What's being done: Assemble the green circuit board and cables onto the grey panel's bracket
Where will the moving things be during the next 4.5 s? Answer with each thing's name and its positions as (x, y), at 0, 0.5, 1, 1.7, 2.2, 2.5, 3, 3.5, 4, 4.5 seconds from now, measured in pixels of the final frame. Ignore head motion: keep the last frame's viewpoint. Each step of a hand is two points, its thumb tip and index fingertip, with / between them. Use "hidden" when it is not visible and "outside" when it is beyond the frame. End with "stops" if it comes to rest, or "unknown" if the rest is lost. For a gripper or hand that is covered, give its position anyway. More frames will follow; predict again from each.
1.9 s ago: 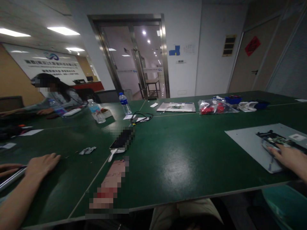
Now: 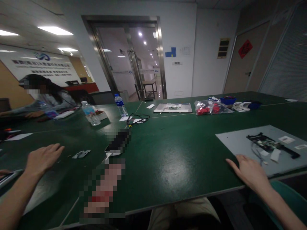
grey panel with black bracket: (267, 149) (189, 169) (183, 172) (182, 170) (178, 167) (176, 166) stops
flat silver ribbon cable: (276, 155) (276, 155) (276, 155) (276, 155) (276, 155) (276, 155) (276, 155) (276, 155) (173, 176) (172, 176)
left hand: (73, 158)/(97, 151) (79, 154)/(97, 150) (85, 153)/(97, 150) (150, 217)/(163, 210) unknown
right hand: (228, 162)/(235, 161) (138, 221)/(141, 188) (185, 208)/(177, 199) (190, 199)/(187, 196) (180, 197)/(181, 195) (176, 199)/(179, 196) (177, 195)/(177, 190) (177, 195)/(176, 190) (176, 195)/(177, 190) (176, 189)/(175, 179)

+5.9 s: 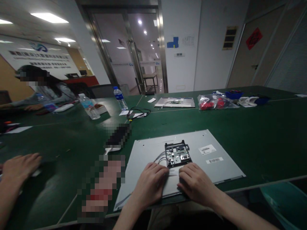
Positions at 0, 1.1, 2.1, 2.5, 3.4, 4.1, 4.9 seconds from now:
flat silver ribbon cable: (174, 171) (175, 170) (179, 163) stops
left hand: (163, 178)/(170, 176) (162, 178)/(169, 173) (161, 170)/(165, 167) (161, 171)/(166, 168) (163, 172)/(167, 170) (164, 172)/(167, 170) (169, 179)/(175, 175)
right hand: (180, 184)/(180, 181) (186, 174)/(180, 173) (186, 175)/(179, 170) (185, 177)/(179, 175) (183, 178)/(177, 173) (179, 180)/(177, 174) (180, 179)/(178, 177)

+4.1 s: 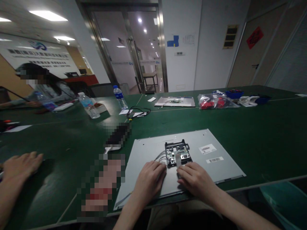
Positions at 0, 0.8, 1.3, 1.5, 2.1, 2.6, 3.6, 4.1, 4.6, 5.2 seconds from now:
left hand: (164, 172)/(167, 170) (169, 178)/(175, 175) (179, 191)/(184, 181) (180, 193)/(183, 182) (181, 191)/(184, 180) stops
right hand: (179, 180)/(177, 173) (180, 179)/(179, 176) (181, 176)/(179, 174) (181, 176)/(179, 175) (182, 174)/(180, 173) (182, 175)/(180, 173) (181, 171)/(175, 164) (179, 170)/(174, 160) (179, 171)/(175, 158) (179, 170)/(175, 154)

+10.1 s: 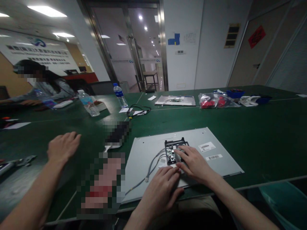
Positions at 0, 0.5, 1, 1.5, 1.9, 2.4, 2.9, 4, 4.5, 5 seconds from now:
left hand: (180, 189)/(183, 177) (181, 190)/(184, 175) (181, 189)/(185, 177) (181, 189)/(185, 179) (181, 189)/(185, 179) (180, 189)/(185, 179) (179, 189)/(182, 177) (161, 169)/(163, 167) (157, 170)/(163, 169) (162, 170)/(165, 166)

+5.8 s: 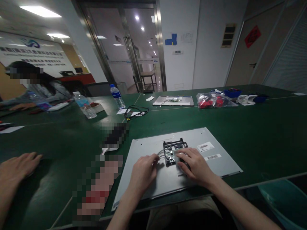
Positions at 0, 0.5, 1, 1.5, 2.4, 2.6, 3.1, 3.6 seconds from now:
left hand: (155, 163)/(158, 162) (157, 165)/(161, 162) (158, 164)/(161, 165) (161, 166)/(164, 162) (160, 162)/(164, 157) (160, 163)/(164, 157) (161, 165)/(164, 159) (159, 165)/(165, 160)

